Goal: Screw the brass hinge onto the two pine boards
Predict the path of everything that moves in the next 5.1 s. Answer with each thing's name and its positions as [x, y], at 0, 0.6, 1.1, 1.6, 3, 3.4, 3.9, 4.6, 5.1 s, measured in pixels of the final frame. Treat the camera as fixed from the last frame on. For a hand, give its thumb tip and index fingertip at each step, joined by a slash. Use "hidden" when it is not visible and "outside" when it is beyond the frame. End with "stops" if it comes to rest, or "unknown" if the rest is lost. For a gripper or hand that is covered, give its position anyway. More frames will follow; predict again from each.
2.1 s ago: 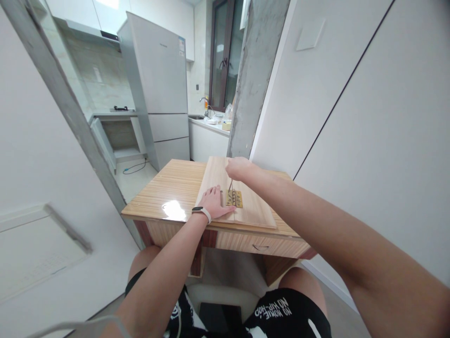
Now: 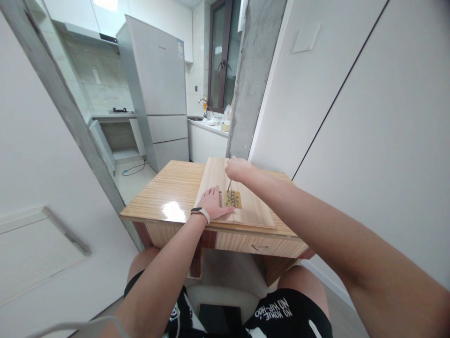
yellow and black screwdriver: [231, 180] [230, 181] [231, 182] [231, 182] [259, 203] [257, 208] [260, 211] [263, 184] [254, 185]
left hand: [235, 208]/[220, 186] [234, 208]/[220, 186] [234, 208]/[220, 186] [234, 208]/[220, 186] [194, 195]/[193, 196] [212, 187]/[214, 189] [218, 187]/[222, 185] [234, 208]/[221, 187] [235, 208]/[220, 186]
right hand: [230, 172]/[229, 174] [229, 172]/[227, 175] [229, 173]/[227, 176] [230, 173]/[230, 176] [259, 206]/[262, 211] [256, 210]/[259, 214] [261, 216]/[263, 215] [265, 180]/[271, 176] [256, 181]/[259, 178]

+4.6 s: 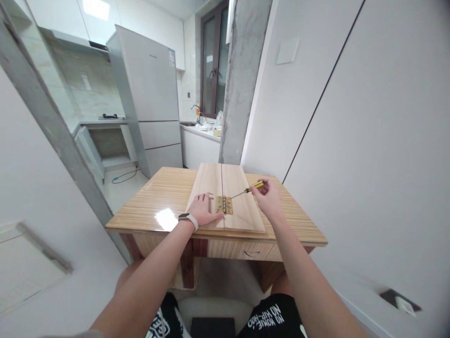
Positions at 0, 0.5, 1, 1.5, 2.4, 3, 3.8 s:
yellow and black screwdriver: [250, 190] [242, 191] [241, 191] [240, 190] stops
right hand: [251, 186]/[257, 182] [244, 187]/[247, 183] [243, 185]/[246, 184] [240, 183]/[244, 185] [239, 190]/[241, 190] stops

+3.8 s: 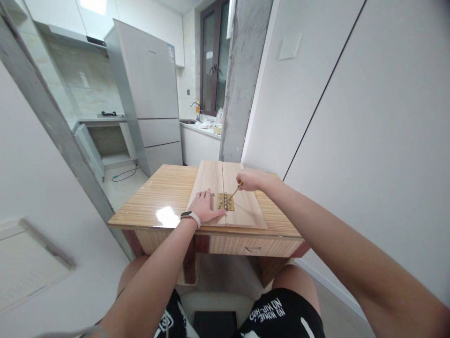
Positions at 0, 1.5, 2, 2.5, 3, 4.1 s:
right hand: [240, 188]/[241, 186] [237, 182]/[239, 181] [234, 182]/[242, 183] [235, 180]/[242, 184] [231, 182]/[237, 178] [238, 184]/[236, 181]

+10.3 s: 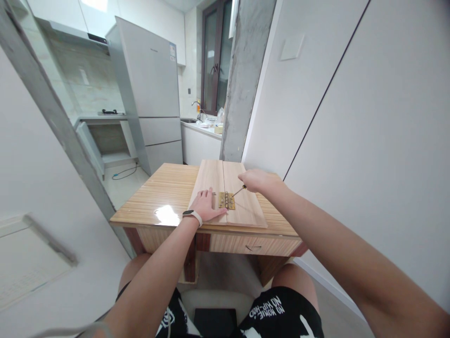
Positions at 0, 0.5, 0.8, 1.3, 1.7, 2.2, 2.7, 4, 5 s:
yellow and black screwdriver: [244, 187] [242, 190] [242, 190] [244, 184] [232, 191] [223, 183] [214, 186] [228, 184] [221, 175]
left hand: [227, 210]/[213, 188] [227, 210]/[213, 187] [227, 210]/[213, 187] [226, 210]/[212, 187] [226, 209]/[213, 187] [225, 209]/[211, 187] [224, 208]/[211, 188] [224, 209]/[211, 188] [221, 188]/[216, 169]
right hand: [247, 190]/[243, 184] [244, 188]/[241, 190] [245, 187]/[242, 190] [239, 189]/[247, 190] [229, 192]/[234, 198] [224, 190]/[224, 190] [213, 190]/[215, 192] [227, 168]/[226, 177] [214, 173]/[222, 176]

